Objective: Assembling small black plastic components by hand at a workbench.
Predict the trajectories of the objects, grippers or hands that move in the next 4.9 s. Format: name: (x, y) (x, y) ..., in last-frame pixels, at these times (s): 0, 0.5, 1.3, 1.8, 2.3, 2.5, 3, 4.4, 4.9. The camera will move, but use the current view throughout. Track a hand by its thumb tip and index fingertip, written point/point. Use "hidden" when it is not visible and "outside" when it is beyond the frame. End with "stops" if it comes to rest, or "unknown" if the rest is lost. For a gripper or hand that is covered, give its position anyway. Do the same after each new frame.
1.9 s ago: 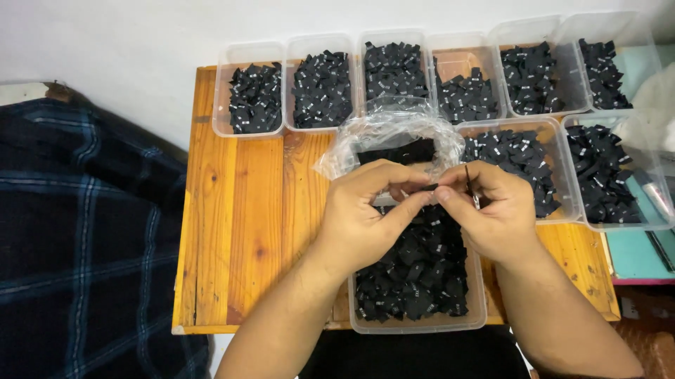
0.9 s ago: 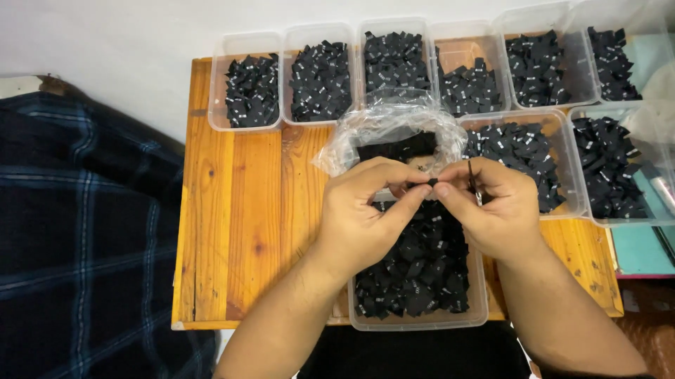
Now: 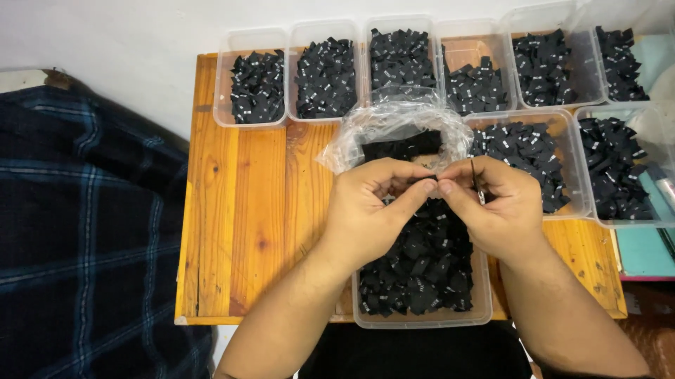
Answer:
small black thread snips: (477, 180) (451, 179) (445, 188) (444, 186) (444, 182) (444, 183) (473, 181) (484, 173) (485, 177)
small black fabric label: (433, 178) (421, 170) (420, 172) (421, 171) (420, 169) (422, 170) (431, 178) (438, 187) (436, 177)
right hand: (443, 178)/(443, 174) (458, 185)/(438, 178) (440, 184)/(427, 182) (440, 183)/(429, 183) (445, 178)/(431, 182) (442, 178)/(427, 177) (449, 177)/(448, 161) (454, 182)/(452, 175) (450, 180)/(451, 173)

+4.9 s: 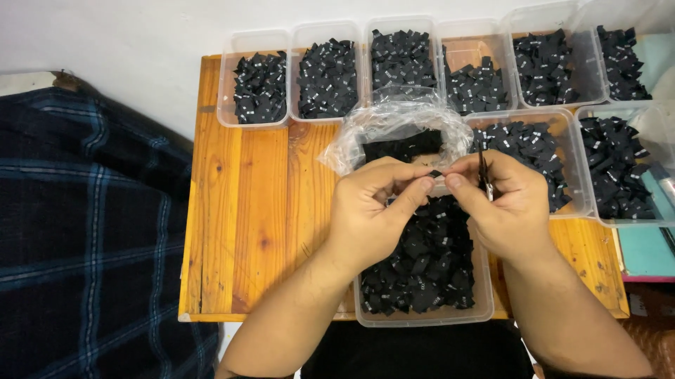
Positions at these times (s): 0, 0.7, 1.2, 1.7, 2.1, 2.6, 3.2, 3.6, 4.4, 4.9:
small black thread snips: (484, 174) (483, 177) (465, 178) (442, 180) (438, 186) (439, 186) (437, 184) (439, 179) (442, 177) (474, 175)
small black fabric label: (436, 174) (436, 184) (419, 166) (413, 168) (415, 171) (417, 174) (417, 171) (415, 168) (419, 172) (431, 176)
left hand: (428, 179)/(434, 167) (429, 184)/(437, 181) (413, 168)/(417, 159) (413, 167)/(415, 161) (417, 172)/(421, 171) (419, 175)/(421, 172) (417, 172)/(419, 169) (414, 172)/(416, 169) (418, 175)/(421, 171) (426, 180)/(432, 161)
right hand: (449, 177)/(450, 170) (448, 176)/(449, 171) (456, 182)/(439, 172) (443, 179)/(422, 183) (437, 183)/(423, 185) (437, 184)/(425, 187) (436, 179)/(422, 181) (438, 175)/(424, 180) (442, 173)/(430, 178) (445, 171)/(443, 164)

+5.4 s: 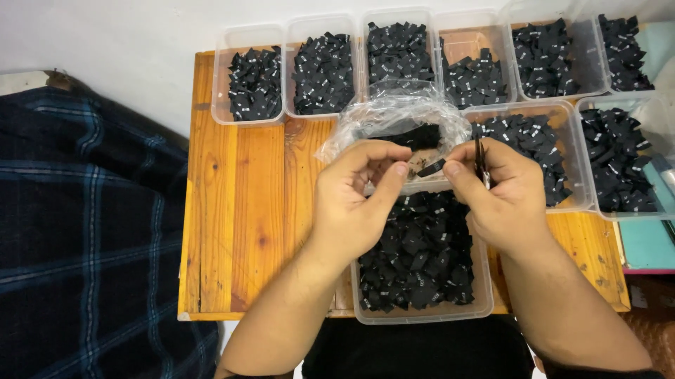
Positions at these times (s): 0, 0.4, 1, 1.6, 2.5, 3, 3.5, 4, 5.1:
small black thread snips: (481, 161) (484, 156) (500, 147) (493, 149) (470, 188) (472, 180) (471, 179) (474, 177) (470, 184)
small black fabric label: (431, 168) (429, 161) (367, 76) hidden hidden hidden hidden hidden hidden
left hand: (402, 162)/(406, 150) (419, 168)/(418, 166) (385, 70)/(386, 87) (397, 199)/(422, 199) (404, 190)/(411, 177) (406, 189)/(414, 174) (421, 193)/(424, 173) (412, 187)/(415, 186) (417, 188)/(417, 189)
right hand: (449, 160)/(448, 160) (461, 157)/(457, 137) (475, 146)/(474, 122) (468, 145)/(468, 125) (436, 187)/(430, 173) (445, 181)/(444, 183) (441, 181)/(442, 186) (444, 179)/(446, 181) (439, 187)/(440, 186)

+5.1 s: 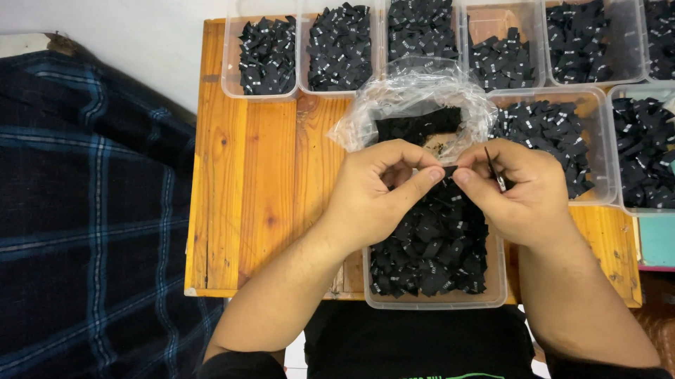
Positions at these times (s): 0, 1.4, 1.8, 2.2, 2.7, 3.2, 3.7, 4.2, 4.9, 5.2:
small black thread snips: (494, 171) (500, 169) (491, 172) (494, 170) (467, 169) (460, 169) (460, 171) (461, 172) (455, 172) (455, 171)
small black fabric label: (449, 169) (451, 169) (446, 168) (432, 156) (423, 150) (429, 155) stops
left hand: (441, 172)/(440, 172) (438, 171)/(440, 172) (448, 175)/(448, 165) (427, 162)/(430, 151) (416, 153)/(421, 151) (423, 159)/(428, 154) (424, 160)/(427, 154) (427, 163)/(431, 158) stops
right hand: (460, 172)/(461, 171) (463, 168)/(464, 164) (458, 169)/(458, 168) (461, 169)/(459, 159) (458, 176)/(449, 143) (455, 177)/(452, 153) (450, 176)/(449, 155) (450, 176)/(449, 154) (445, 176)/(444, 160) (445, 175)/(442, 159)

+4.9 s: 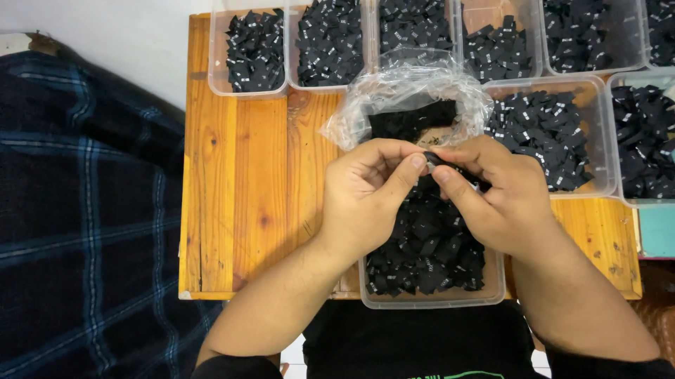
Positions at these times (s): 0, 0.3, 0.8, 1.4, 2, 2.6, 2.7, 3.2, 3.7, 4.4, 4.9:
small black thread snips: (451, 168) (451, 167) (452, 166) (461, 160) (484, 168) (489, 154) (488, 154) (493, 151) (486, 176) (483, 160) (461, 159)
small black fabric label: (427, 156) (427, 154) (428, 153) (427, 152) (439, 175) (441, 167) (442, 167) (441, 167) (435, 165) (441, 172) (422, 158)
left hand: (420, 159)/(425, 155) (419, 157)/(423, 157) (420, 157)/(423, 154) (419, 158)/(422, 148) (439, 186)/(434, 154) (434, 175)/(430, 148) (433, 175)/(431, 148) (429, 170)/(432, 149) (426, 170)/(429, 153) (437, 182)/(437, 164) (415, 160)/(415, 156)
right hand: (441, 172)/(440, 156) (441, 171)/(437, 155) (440, 167)/(438, 157) (443, 167)/(449, 142) (452, 170)/(450, 167) (461, 155)/(458, 157) (461, 154)/(457, 156) (464, 152)/(462, 153) (449, 165)/(449, 160) (446, 169)/(447, 173) (451, 168)/(436, 147)

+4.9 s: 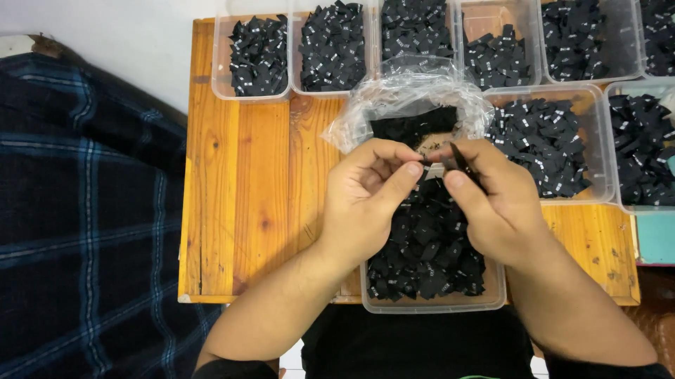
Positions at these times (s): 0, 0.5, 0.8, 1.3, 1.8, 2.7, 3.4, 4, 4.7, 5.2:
small black thread snips: (462, 165) (453, 169) (454, 169) (450, 169) (448, 171) (455, 172) (449, 176) stops
left hand: (417, 166)/(417, 162) (418, 169)/(418, 163) (419, 171)/(420, 164) (419, 169)/(420, 166) (415, 167)/(417, 167) (408, 163)/(415, 156) (415, 164)/(418, 151) (416, 168)/(420, 155) (411, 167)/(399, 133) (412, 168)/(397, 137)
right hand: (453, 174)/(437, 153) (441, 177)/(435, 159) (443, 174)/(435, 152) (437, 177)/(427, 150) (438, 181)/(429, 153) (448, 179)/(436, 152) (445, 184)/(443, 170) (441, 186)/(439, 166) (438, 186)/(433, 166) (437, 184)/(431, 167)

